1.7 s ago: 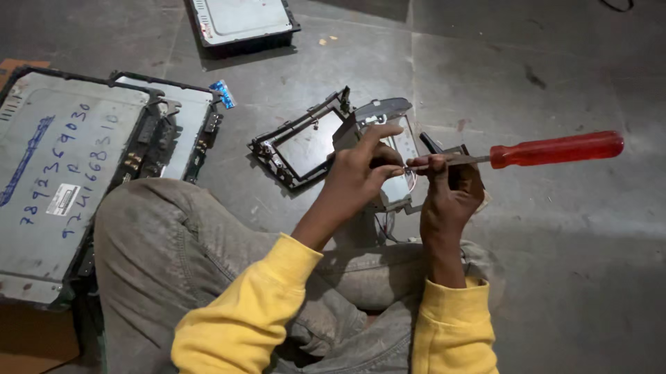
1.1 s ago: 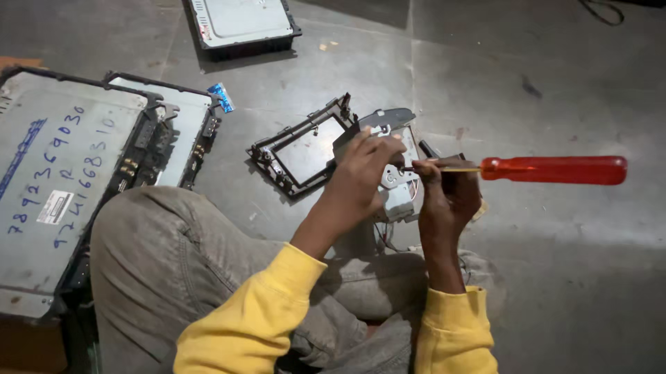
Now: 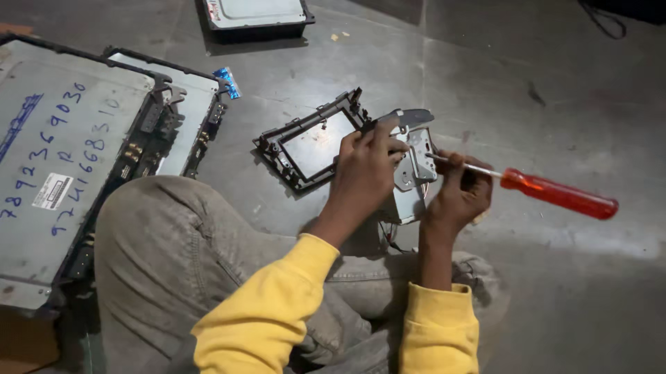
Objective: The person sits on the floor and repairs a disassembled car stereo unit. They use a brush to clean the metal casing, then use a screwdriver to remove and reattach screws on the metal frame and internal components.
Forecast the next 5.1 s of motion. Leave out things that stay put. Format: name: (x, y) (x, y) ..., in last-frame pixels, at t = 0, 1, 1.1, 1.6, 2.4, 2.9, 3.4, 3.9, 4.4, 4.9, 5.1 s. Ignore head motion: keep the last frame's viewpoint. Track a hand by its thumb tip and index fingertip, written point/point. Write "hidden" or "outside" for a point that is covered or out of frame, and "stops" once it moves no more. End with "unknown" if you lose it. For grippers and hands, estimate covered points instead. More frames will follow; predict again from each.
red-handled screwdriver: (522, 183) (515, 192) (513, 194) (513, 190) (501, 176) (498, 149) (495, 139) (489, 145) (487, 139) stops
left hand: (398, 154)/(396, 120) (397, 154)/(407, 128) (397, 155)/(408, 133) (397, 157)/(410, 139) (391, 156)/(408, 132) (383, 163)/(406, 140) (386, 163)/(408, 140) (387, 153)/(407, 130) (396, 167)/(407, 144) (385, 163)/(402, 153) (393, 165)/(403, 150)
right hand: (459, 154)/(459, 158) (459, 163)/(455, 167) (458, 162)/(455, 166) (457, 161)/(453, 165) (428, 157)/(431, 156) (424, 150)/(428, 148) (423, 150)/(429, 149) (420, 150)/(429, 144) (419, 147)/(431, 147) (420, 153)/(430, 143) (419, 148)/(428, 149)

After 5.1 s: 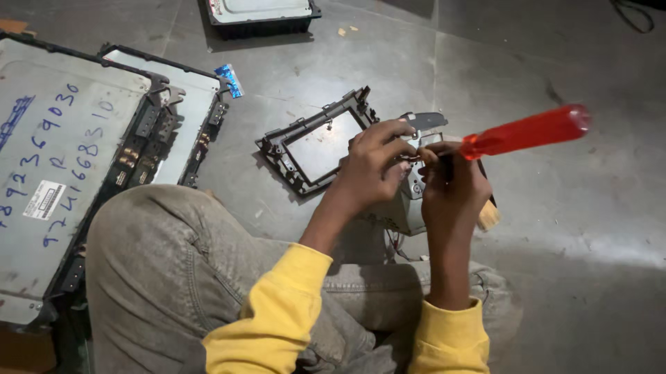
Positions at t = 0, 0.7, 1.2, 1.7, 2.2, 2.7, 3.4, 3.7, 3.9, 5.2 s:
red-handled screwdriver: (497, 140) (499, 133) (478, 155) (453, 169) (450, 175) (453, 157) (486, 171) (409, 166) (395, 162) (508, 189)
car stereo unit: (406, 179) (395, 163) (391, 181) (397, 184) (392, 171) (388, 167) (356, 170) (329, 159) (331, 155) (382, 182)
left hand: (398, 166)/(410, 150) (412, 150)/(419, 139) (414, 167)/(402, 154) (413, 171)/(407, 153) (405, 171)/(402, 144) (403, 164)/(404, 141) (341, 163)/(335, 166) (272, 152)/(286, 154) (287, 151)/(293, 154) (299, 154)/(320, 162)
right hand: (428, 149)/(436, 150) (513, 151)/(577, 107) (478, 146)/(554, 111) (502, 168)/(490, 148) (496, 189)/(493, 156) (440, 164)/(473, 161) (459, 171)/(458, 176) (400, 176)/(398, 173) (386, 173)/(380, 170) (454, 184)/(453, 176)

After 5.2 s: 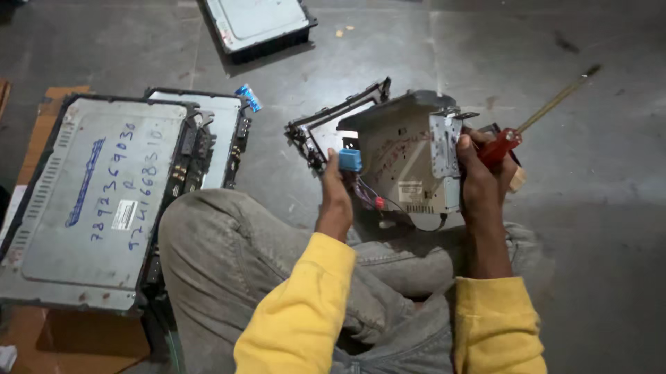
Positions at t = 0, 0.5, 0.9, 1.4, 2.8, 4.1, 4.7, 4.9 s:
red-handled screwdriver: (515, 135) (451, 155) (427, 127) (471, 141) (433, 100) (447, 95) (428, 107) (433, 96)
car stereo unit: (404, 158) (390, 175) (378, 172) (366, 179) (376, 170) (387, 178) (393, 189) (379, 175)
perforated metal mounting bracket: (446, 142) (399, 165) (378, 157) (377, 162) (388, 152) (390, 170) (390, 179) (386, 174)
left hand: (328, 151)/(347, 155) (345, 150)/(337, 157) (378, 152)/(340, 115) (372, 168)/(386, 138) (383, 157)/(378, 142) (388, 143)/(389, 129) (377, 150)/(382, 131) (385, 143)/(395, 118)
right hand: (465, 141)/(464, 136) (419, 159)/(431, 145) (428, 140)/(444, 120) (563, 113)/(494, 117) (470, 49)/(428, 88) (485, 57)/(440, 107) (432, 54)/(419, 106) (466, 29)/(430, 81)

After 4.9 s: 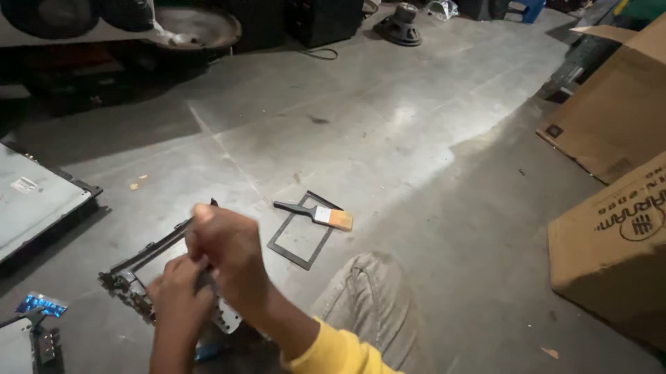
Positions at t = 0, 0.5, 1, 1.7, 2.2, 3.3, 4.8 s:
red-handled screwdriver: (208, 265) (215, 306) outside outside outside outside outside
car stereo unit: (219, 317) (227, 332) (219, 325) (204, 332) (222, 318) (204, 323) (219, 318)
perforated metal mounting bracket: (225, 312) (225, 326) (210, 321) (211, 319) (213, 306) (196, 302) (209, 295)
left hand: (211, 282)/(211, 253) (219, 293)/(221, 266) (218, 289)/(207, 276) (213, 291)/(201, 282) (207, 299)/(208, 280) (232, 326)/(234, 303) (237, 318)/(245, 294)
right hand: (208, 206)/(202, 249) (242, 223)/(209, 235) (229, 264)/(223, 250) (193, 302)/(213, 266) (223, 282)/(224, 268) (238, 320)/(239, 309) (214, 313)/(215, 306)

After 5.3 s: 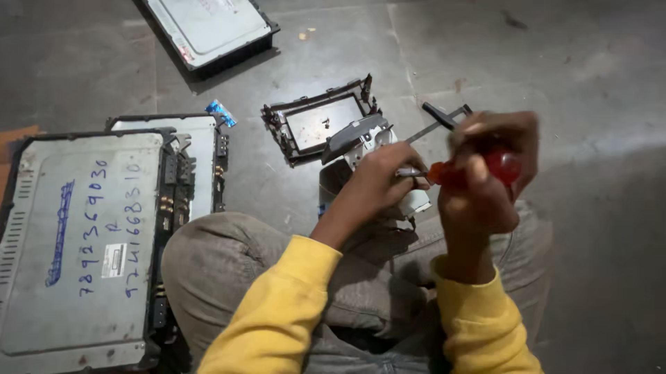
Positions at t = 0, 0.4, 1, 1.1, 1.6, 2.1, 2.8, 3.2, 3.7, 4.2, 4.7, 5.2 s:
red-handled screwdriver: (456, 173) (478, 170) (457, 124) (484, 117) (407, 144) (398, 133) stops
perforated metal mounting bracket: (375, 148) (375, 142) (377, 153) (368, 151) (352, 138) (352, 122) (352, 121) (353, 126) (339, 113) (335, 114) (326, 109) (320, 112)
black-handled paintbrush: (445, 118) (445, 118) (445, 118) (445, 118) (445, 118) (450, 115) (467, 119) (474, 152) (384, 155) (335, 165) (359, 121) (300, 195)
left hand: (420, 179)/(416, 162) (397, 176)/(403, 155) (359, 140)/(344, 132) (351, 133)/(336, 125) (334, 116)/(313, 119) (325, 101)/(307, 115) (326, 99)/(311, 109) (329, 101)/(309, 113) (308, 97)/(294, 112) (305, 93)/(289, 109) (298, 95)/(284, 109) (290, 100)/(280, 113)
right hand: (477, 154)/(480, 137) (413, 153)/(424, 152) (409, 154)/(409, 142) (430, 144)/(436, 127) (402, 171)/(410, 166) (468, 121)/(475, 118) (484, 132)/(504, 126) (474, 152)/(494, 150) (420, 154)/(423, 135) (400, 174)/(394, 170) (395, 136)/(404, 119) (384, 185)/(398, 171)

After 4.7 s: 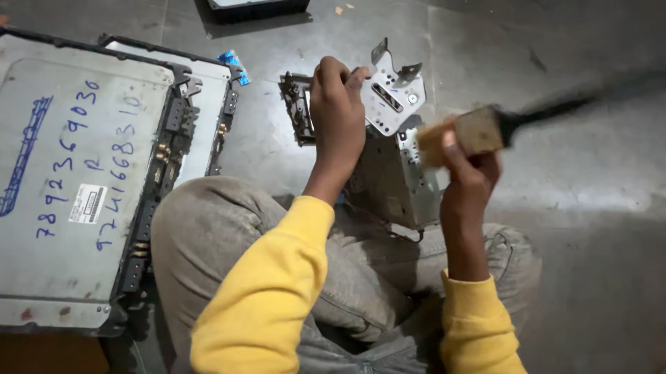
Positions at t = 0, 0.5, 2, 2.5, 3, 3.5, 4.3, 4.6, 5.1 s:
red-handled screwdriver: (436, 138) (436, 138) (436, 138) (436, 138) (436, 138) (428, 148) (612, 201) (564, 220) (556, 226)
perforated metal mounting bracket: (391, 93) (382, 95) (382, 82) (389, 85) (414, 123) (422, 134) (422, 163) (420, 171) (418, 168)
black-handled paintbrush: (510, 125) (434, 193) (509, 204) (529, 228) (464, 149) (466, 174) stops
left hand: (366, 70)/(346, 80) (354, 72)/(339, 84) (350, 57)/(332, 77) (364, 59)/(344, 76) (395, 89)/(377, 95) (413, 101)/(393, 105) (414, 132)/(394, 132) (416, 140)/(395, 140) (415, 140)/(395, 138)
right hand: (455, 143)/(462, 128) (438, 190)/(455, 180) (445, 212)/(457, 193) (512, 203)/(500, 205) (432, 150)/(443, 140) (421, 168)/(424, 170) (527, 186)/(532, 181) (470, 196)/(482, 194) (470, 198)/(476, 192)

